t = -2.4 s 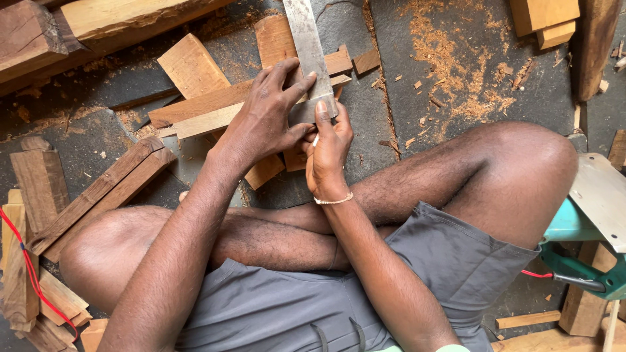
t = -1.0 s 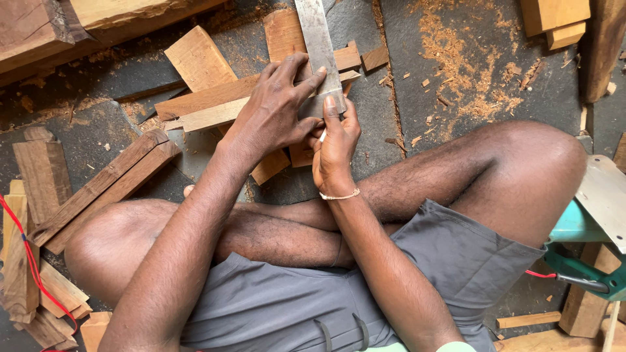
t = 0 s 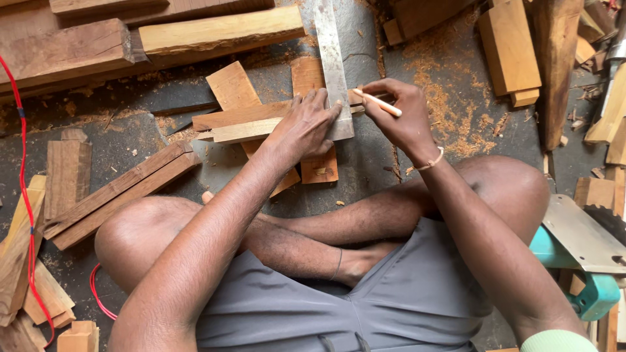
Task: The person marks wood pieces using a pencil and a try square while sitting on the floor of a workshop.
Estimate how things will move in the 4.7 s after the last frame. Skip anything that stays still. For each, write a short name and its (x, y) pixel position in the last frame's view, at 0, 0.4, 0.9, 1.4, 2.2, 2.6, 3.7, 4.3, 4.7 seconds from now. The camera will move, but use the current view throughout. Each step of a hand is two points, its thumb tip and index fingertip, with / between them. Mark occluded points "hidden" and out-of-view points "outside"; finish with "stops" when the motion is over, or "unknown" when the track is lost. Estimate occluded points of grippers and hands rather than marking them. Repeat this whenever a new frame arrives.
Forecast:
metal try square: (334, 73) (333, 73) (335, 76) (337, 73) (337, 72) (336, 65) (219, 107) (229, 100) (227, 103)
pencil: (378, 102) (372, 126) (370, 110) (371, 98) (409, 149) (367, 140) (232, 136) stops
pale wood piece with tenons: (274, 126) (273, 126) (273, 127) (274, 126) (276, 123) (272, 123) (323, 107) stops
left hand: (324, 141)/(335, 104) (325, 141)/(338, 100) (325, 141)/(337, 101) (328, 140)/(340, 100) (330, 140)/(339, 99) (327, 140)/(341, 94) (206, 130)/(204, 87) (224, 113)/(224, 92) (233, 116)/(221, 91)
right hand: (367, 98)/(366, 89) (363, 122)/(359, 115) (361, 101)/(354, 95) (358, 92)/(357, 84) (383, 128)/(373, 133) (343, 121)/(350, 120) (238, 158)/(237, 158) (238, 149)/(233, 150) (238, 152)/(235, 152)

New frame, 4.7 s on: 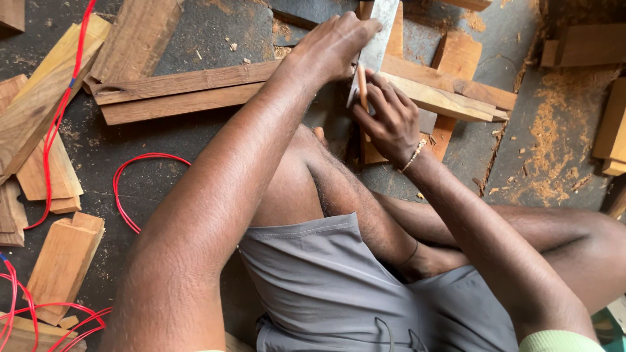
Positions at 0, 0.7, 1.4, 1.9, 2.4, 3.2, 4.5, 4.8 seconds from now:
pencil: (363, 87) (375, 102) (372, 100) stops
pale wood piece with tenons: (425, 97) (433, 100) (433, 96) (434, 96) (436, 95) stops
left hand: (358, 66)/(367, 32) (350, 58)/(362, 42) (351, 55)/(357, 43) (348, 61)/(354, 41) (349, 59)/(352, 47) (356, 64)/(354, 46) (352, 58)/(354, 48) (350, 56)/(354, 49)
right hand: (362, 109)/(359, 107) (377, 110)/(355, 93) (371, 99)/(351, 84) stops

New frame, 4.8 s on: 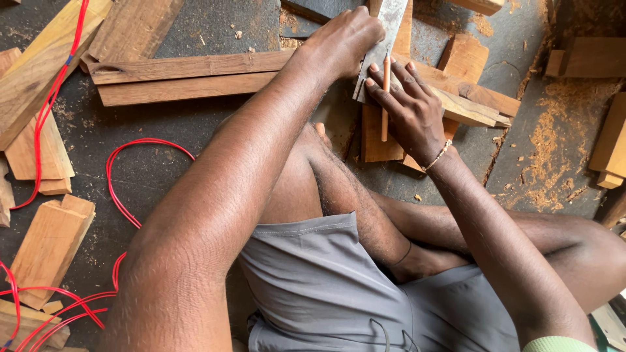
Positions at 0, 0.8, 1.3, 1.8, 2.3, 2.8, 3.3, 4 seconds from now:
pencil: (385, 96) (384, 98) (384, 95) (388, 94) (403, 95) (402, 97) (400, 98) (405, 94)
pale wood piece with tenons: (442, 102) (445, 104) (445, 103) (452, 104) (464, 111) (462, 111) (459, 111) (469, 115)
left hand: (361, 53)/(365, 46) (369, 63)/(369, 41) (368, 62)/(366, 43) (360, 99)/(377, 37) (358, 110)/(375, 42) (348, 60)/(363, 47) (350, 60)/(358, 53) (356, 104)/(360, 57)
right hand: (381, 97)/(366, 83) (377, 96)/(365, 84) (379, 95)/(367, 82) (384, 94)/(367, 82) (402, 107)/(385, 80) (401, 98)/(383, 81) (398, 100)/(382, 81) (403, 97)/(383, 72)

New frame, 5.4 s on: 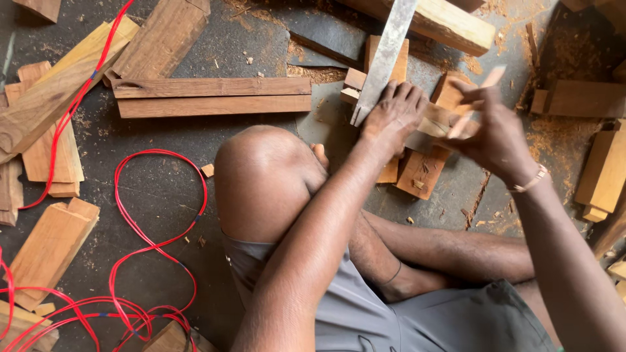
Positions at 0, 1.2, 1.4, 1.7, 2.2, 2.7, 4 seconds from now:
metal try square: (382, 64) (395, 28) (394, 26) (380, 76) (375, 85) (396, 26) (367, 63)
pencil: (476, 103) (367, 49) (369, 43) (381, 25) (376, 38) (366, 54) (435, 128)
left hand: (392, 144)/(419, 92) (389, 134)/(426, 88) (381, 127)/(429, 80) (382, 127)/(422, 89) (385, 141)/(427, 88) (388, 131)/(424, 86) (392, 145)/(404, 100)
right hand: (438, 133)/(465, 88) (360, 78)/(358, 75) (365, 71)/(365, 71) (379, 40)/(379, 46) (378, 56)/(382, 57) (362, 80)/(361, 82) (414, 149)/(423, 116)

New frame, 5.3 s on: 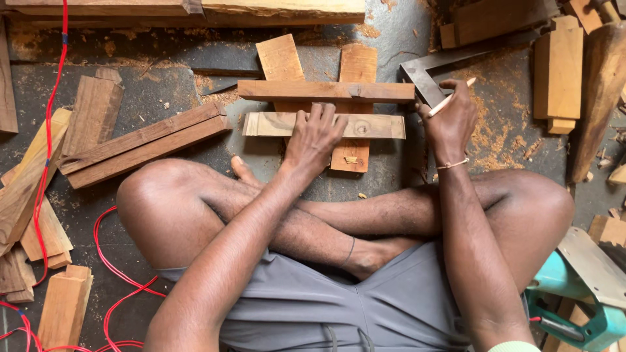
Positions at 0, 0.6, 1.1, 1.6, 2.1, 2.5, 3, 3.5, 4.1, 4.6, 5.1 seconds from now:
pencil: (451, 98) (427, 84) (406, 110) (403, 119) (394, 121) (390, 132) (413, 112) (455, 109) (475, 89) (432, 116) (353, 100)
pale wood piece with tenons: (324, 125) (231, 89) (154, 62) (153, 60) (149, 51) stops
plain brown wood strip: (326, 91) (329, 93) (320, 97) (324, 99) (317, 114) (312, 125) (330, 99) (346, 75) (362, 69) (335, 113) (320, 106)
left hand: (321, 132)/(333, 118) (236, 116)/(254, 83) (167, 80)/(156, 49) (152, 53)/(138, 6) (205, 80)/(190, 61) (251, 108)/(252, 94) (250, 85)/(267, 51) (246, 39)/(252, 35) (260, 58)/(260, 39) (269, 84)/(268, 85) (271, 84)/(270, 84)
right hand: (421, 105)/(446, 84) (392, 99)/(412, 72) (383, 127)/(386, 108) (379, 132)/(383, 119) (375, 133)/(383, 128) (359, 147)/(369, 135) (389, 129)/(395, 107) (426, 98)/(436, 100) (429, 90)/(450, 77) (420, 97)/(414, 99) (332, 97)/(331, 97)

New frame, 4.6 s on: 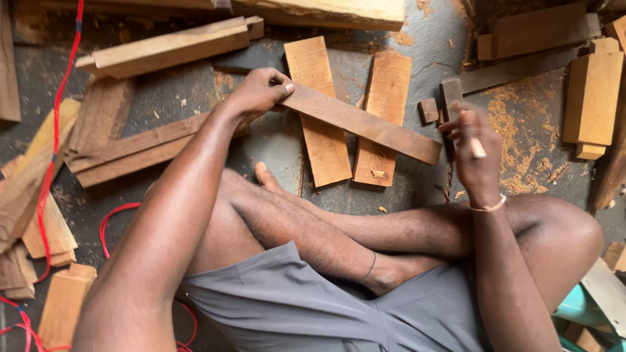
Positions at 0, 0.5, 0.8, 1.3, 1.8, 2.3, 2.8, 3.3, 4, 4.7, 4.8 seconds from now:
pencil: (471, 135) (388, 116) (370, 117) (397, 132) (513, 174) (432, 137) (429, 104) (409, 110) (417, 120) (476, 97) (481, 101)
plain brown wood strip: (360, 122) (344, 115) (342, 116) (348, 116) (364, 126) (354, 122) (353, 121) (345, 111) (355, 125) (380, 107) (383, 108)
dark brown wood piece with tenon: (152, 139) (152, 139) (152, 139) (152, 139) (152, 139) (152, 139) (152, 139) (142, 156) (180, 152) (341, 84) (347, 90)
left hand: (292, 91)/(290, 91) (295, 91)/(293, 90) (296, 95)/(292, 96) (297, 93)/(294, 93) (295, 106)/(294, 86) (286, 114)/(285, 97) (271, 84)/(268, 66) (193, 155)/(184, 121) (197, 159)/(208, 133) (357, 98)/(352, 74) (367, 99)/(369, 74)
right hand: (461, 114)/(452, 113) (365, 111)/(362, 110) (350, 118)/(350, 110) (374, 131)/(374, 126) (500, 156)/(486, 155) (417, 153)/(424, 128) (417, 120)/(420, 93) (398, 125)/(404, 103) (403, 135)/(409, 111) (437, 110)/(468, 83) (438, 103)/(468, 80)

